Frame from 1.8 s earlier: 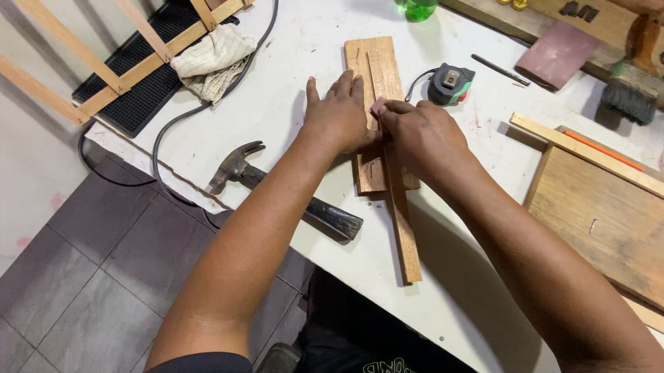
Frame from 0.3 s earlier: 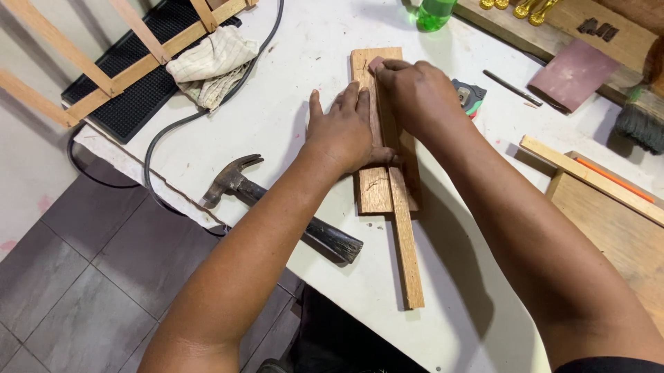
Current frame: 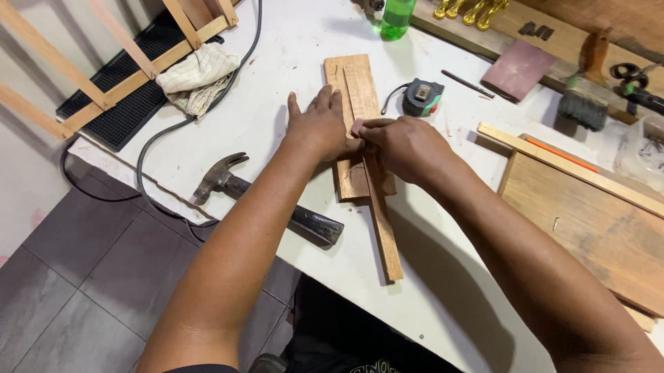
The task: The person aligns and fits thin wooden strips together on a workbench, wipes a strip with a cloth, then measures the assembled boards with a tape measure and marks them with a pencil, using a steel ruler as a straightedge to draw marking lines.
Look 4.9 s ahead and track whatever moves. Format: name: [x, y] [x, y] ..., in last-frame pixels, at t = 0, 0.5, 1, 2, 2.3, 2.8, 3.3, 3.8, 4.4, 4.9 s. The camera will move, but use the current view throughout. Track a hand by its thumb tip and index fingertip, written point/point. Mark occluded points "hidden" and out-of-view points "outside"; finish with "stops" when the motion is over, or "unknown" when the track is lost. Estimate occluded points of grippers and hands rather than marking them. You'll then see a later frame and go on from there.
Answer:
thin wooden strip: [370, 171] [367, 173] [392, 173] [364, 130] [366, 147] [362, 150] stops
small folded sandpaper piece: [358, 127] [390, 149] [390, 148] hidden hidden hidden [394, 139] [380, 112] [366, 116] [361, 105]
left hand: [359, 148]/[334, 91] [336, 123]/[361, 115] [358, 125]/[370, 109] [370, 153]/[343, 149] [359, 153]/[339, 125] [358, 164]/[346, 119] [367, 156]/[352, 120] [374, 121]/[372, 115] [360, 101]/[365, 107] [340, 96]/[346, 104]
right hand: [377, 142]/[359, 130] [400, 161]/[390, 136] [382, 168]/[391, 143] [373, 107]/[369, 96] [365, 128]/[362, 112] [372, 135]/[372, 115] [401, 149]/[402, 123] [383, 118]/[380, 102] [379, 115]/[380, 108] [375, 129]/[383, 117]

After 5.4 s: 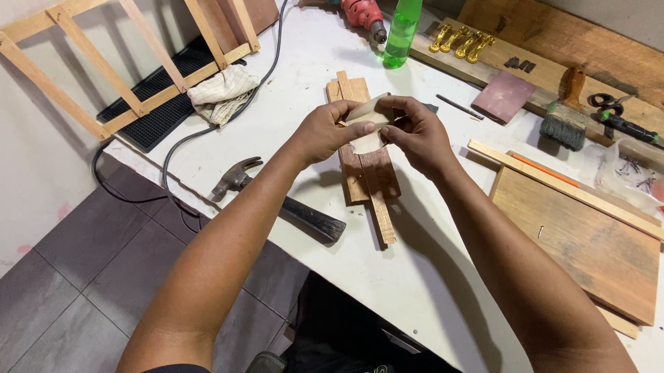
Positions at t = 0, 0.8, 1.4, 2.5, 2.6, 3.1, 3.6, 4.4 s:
small folded sandpaper piece: [368, 123] [371, 136] [369, 138] [390, 112] [390, 109] [361, 150] [356, 152] [346, 124]
left hand: [372, 127]/[367, 112] [361, 124]/[376, 117] [367, 134]/[368, 130] [374, 124]/[378, 123] [377, 131]/[376, 130] [363, 173]/[354, 121] [362, 173]/[345, 116] [362, 176]/[332, 111]
right hand: [383, 128]/[382, 102] [396, 129]/[388, 122] [384, 138]/[375, 123] [390, 114]/[386, 106] [391, 114]/[388, 109] [370, 160]/[359, 141] [369, 170]/[357, 149] [364, 131]/[348, 117]

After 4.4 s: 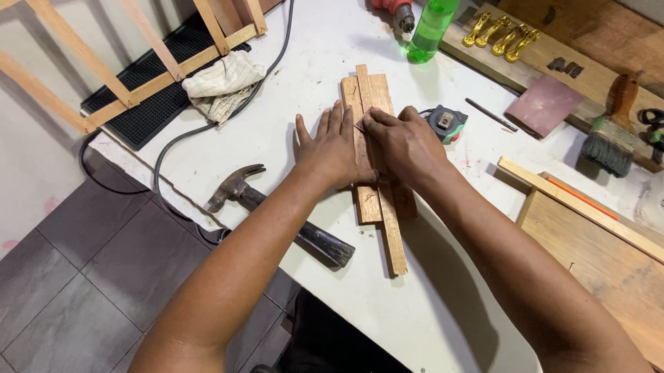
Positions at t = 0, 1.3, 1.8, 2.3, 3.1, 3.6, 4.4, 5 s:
thin wooden strip: [380, 169] [382, 170] [382, 181] [381, 182] [384, 191] [382, 176] [383, 181] [384, 182]
small folded sandpaper piece: [362, 124] [370, 142] [361, 102] [367, 139] [360, 102] [370, 141] [366, 125] [362, 104]
left hand: [376, 184]/[347, 107] [371, 165]/[342, 100] [376, 174]/[346, 97] [366, 171]/[342, 97] [375, 186]/[346, 107] [365, 162]/[345, 93] [377, 174]/[344, 97] [378, 177]/[346, 100]
right hand: [382, 134]/[365, 116] [389, 154]/[369, 135] [378, 114]/[362, 97] [383, 155]/[367, 135] [376, 122]/[360, 101] [380, 158]/[371, 139] [378, 145]/[367, 119] [377, 117]/[363, 100]

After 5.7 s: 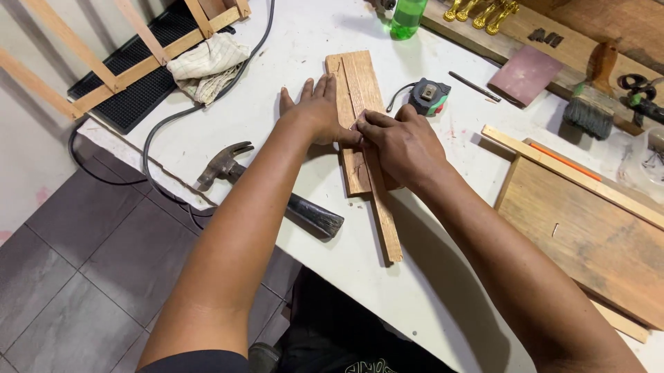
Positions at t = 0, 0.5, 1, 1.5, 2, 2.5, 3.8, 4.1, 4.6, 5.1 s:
small folded sandpaper piece: [359, 124] [344, 73] [352, 118] [342, 73] [351, 120] [344, 79] [344, 73] [360, 127] [372, 122] [359, 117]
left hand: [359, 148]/[330, 76] [368, 156]/[330, 79] [351, 146]/[327, 77] [365, 157]/[330, 77] [351, 149]/[327, 80] [365, 151]/[329, 79] [366, 146]/[330, 74] [362, 146]/[327, 81] [365, 128]/[345, 110] [360, 134]/[344, 118]
right hand: [366, 140]/[359, 123] [359, 84]/[347, 67] [368, 130]/[353, 116] [362, 89]/[347, 71] [367, 133]/[352, 118] [360, 91]/[347, 74] [363, 84]/[349, 69] [382, 146]/[364, 130] [386, 136]/[374, 115] [372, 135]/[362, 111]

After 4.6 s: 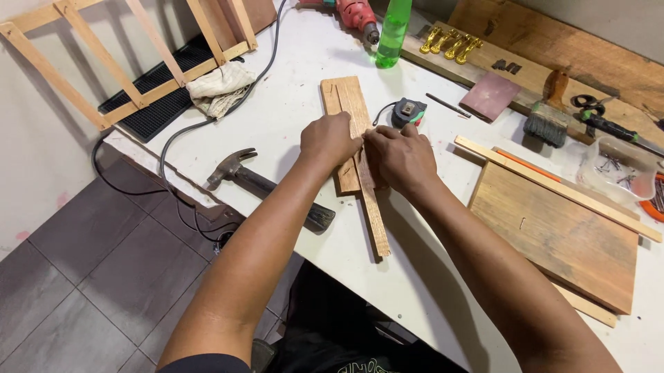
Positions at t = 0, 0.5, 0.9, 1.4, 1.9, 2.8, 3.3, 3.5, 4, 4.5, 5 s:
thin wooden strip: [362, 168] [356, 172] [356, 172] [353, 170] [353, 171] [354, 173] [350, 175] [350, 174] [353, 172] [350, 172] [354, 167]
small folded sandpaper piece: [367, 137] [356, 132] [353, 131] [349, 130] [346, 129] [339, 94] [341, 133] [337, 118] [336, 95] [337, 107] [338, 93]
left hand: [361, 143]/[344, 128] [357, 148]/[343, 135] [355, 151]/[344, 136] [354, 152]/[335, 122] [351, 153]/[330, 139] [358, 154]/[338, 158] [345, 153]/[339, 158] [352, 154]/[333, 160] [356, 153]/[336, 157] [352, 152]/[334, 156] [355, 147]/[339, 152]
right hand: [379, 148]/[368, 132] [368, 147]/[358, 127] [369, 150]/[350, 128] [365, 147]/[351, 126] [359, 148]/[345, 133] [356, 115]/[339, 94] [353, 151]/[342, 134] [350, 142]/[337, 116] [357, 116]/[336, 94] [351, 126]/[337, 104] [352, 113]/[338, 94]

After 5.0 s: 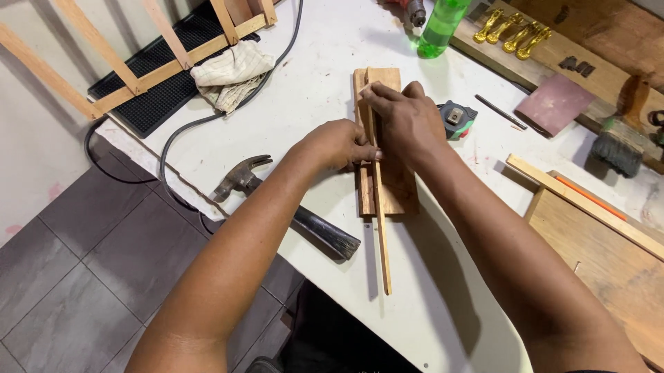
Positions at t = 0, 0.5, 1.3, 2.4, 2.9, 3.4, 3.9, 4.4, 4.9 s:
thin wooden strip: [378, 179] [375, 179] [375, 178] [374, 182] [376, 181] [378, 171] [379, 177] [380, 175] [375, 135]
small folded sandpaper piece: [366, 90] [365, 107] [371, 126] [374, 177] [371, 131] [376, 168] [376, 168] [378, 167] [371, 120]
left hand: [382, 158]/[362, 160] [378, 157]/[354, 160] [378, 158]/[377, 110] [366, 132]/[376, 117] [356, 137]/[380, 115] [383, 141]/[380, 112] [384, 139]/[384, 118] [382, 134]/[380, 112] [376, 95]/[373, 75]
right hand: [382, 115]/[366, 91] [380, 142]/[365, 106] [379, 151]/[370, 127] [389, 211]/[375, 180] [385, 163]/[371, 136] [386, 201]/[377, 171] [385, 205]/[375, 173] [390, 199]/[377, 171] [394, 148]/[372, 124]

